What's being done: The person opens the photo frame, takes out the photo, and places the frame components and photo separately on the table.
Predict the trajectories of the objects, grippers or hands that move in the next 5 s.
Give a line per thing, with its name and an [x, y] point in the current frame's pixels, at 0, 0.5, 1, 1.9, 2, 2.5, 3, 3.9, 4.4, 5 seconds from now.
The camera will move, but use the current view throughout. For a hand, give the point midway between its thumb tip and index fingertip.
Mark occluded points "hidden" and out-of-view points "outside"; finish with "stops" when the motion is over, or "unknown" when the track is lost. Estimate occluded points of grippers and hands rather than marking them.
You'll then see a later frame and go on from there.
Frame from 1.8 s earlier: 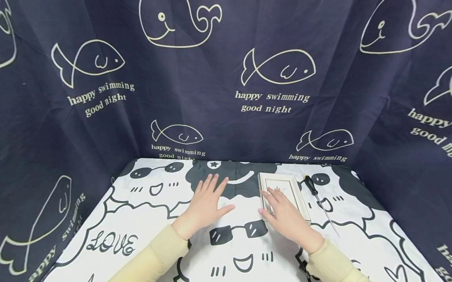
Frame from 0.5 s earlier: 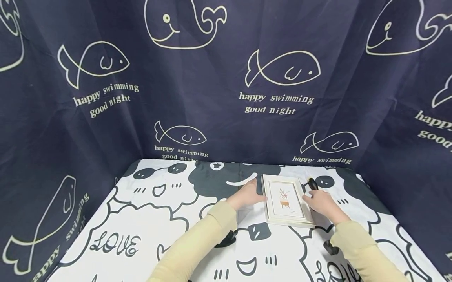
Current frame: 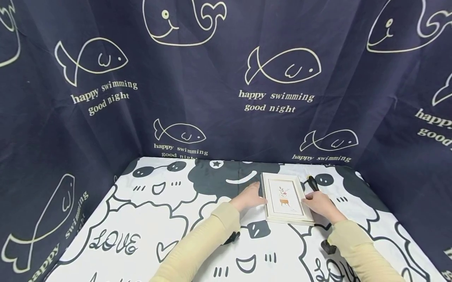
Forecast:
white photo frame: [285, 197] [285, 197] [285, 197] [284, 192] [284, 191] [280, 189] [275, 186] [272, 185] stops
left hand: [267, 192] [270, 196] [269, 196] [267, 198] [267, 199] [266, 193] [272, 173] [283, 167] stops
right hand: [310, 200] [310, 201] [310, 198] [310, 189] [309, 189] [303, 186] [296, 181] [287, 178] stops

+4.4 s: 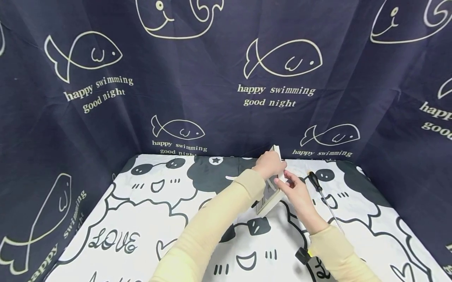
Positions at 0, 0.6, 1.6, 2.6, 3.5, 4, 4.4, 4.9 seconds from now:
white photo frame: [271, 185] [272, 185] [268, 184] [267, 186] [264, 187] [262, 186] [259, 186] [255, 188]
left hand: [285, 165] [283, 164] [279, 164] [278, 164] [268, 166] [261, 166] [254, 168] [248, 170]
right hand: [285, 175] [288, 176] [280, 188] [274, 197] [273, 197] [275, 197] stops

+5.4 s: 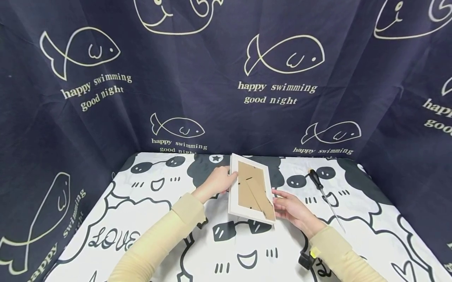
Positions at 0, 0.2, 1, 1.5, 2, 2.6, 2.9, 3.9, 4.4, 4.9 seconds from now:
white photo frame: [251, 189] [250, 190] [246, 196] stops
left hand: [239, 175] [237, 179] [231, 188] [230, 186] [229, 186] [230, 189] [230, 191] [226, 200] [233, 213] [232, 218]
right hand: [277, 196] [276, 197] [273, 201] [272, 201] [272, 201] [271, 201] [271, 201] [271, 182] [267, 174] [264, 174]

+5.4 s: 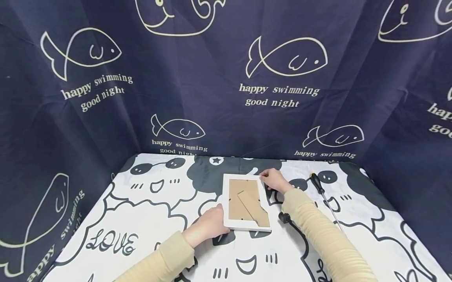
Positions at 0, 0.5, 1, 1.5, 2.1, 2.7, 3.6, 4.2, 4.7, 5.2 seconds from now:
left hand: [231, 222] [232, 221] [231, 220] [229, 220] [226, 220] [222, 220] [219, 214] [218, 207] [219, 203] [219, 200]
right hand: [264, 177] [265, 177] [265, 177] [266, 178] [270, 180] [273, 182] [278, 188] [280, 191] [283, 195] [285, 198]

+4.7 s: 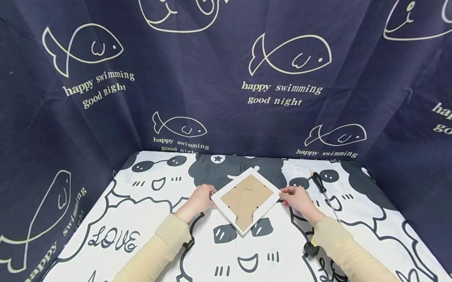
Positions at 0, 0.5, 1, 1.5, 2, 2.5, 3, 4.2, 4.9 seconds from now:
right hand: [285, 194] [287, 197] [286, 199] [286, 199] [286, 198] [285, 199] [293, 186] [321, 174] [320, 176]

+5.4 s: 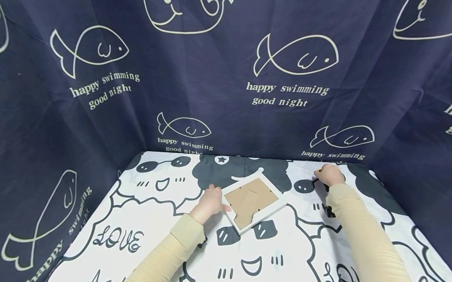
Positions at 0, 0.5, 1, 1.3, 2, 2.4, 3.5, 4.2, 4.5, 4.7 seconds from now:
black and yellow screwdriver: [328, 188] [334, 187] [341, 184] [346, 182] [343, 174] [339, 170] [325, 189] [296, 190] [290, 192] [287, 192]
right hand: [325, 176] [324, 163] [332, 155] [342, 151] [353, 138] [375, 136] [375, 184] [337, 188] [329, 190] [325, 191]

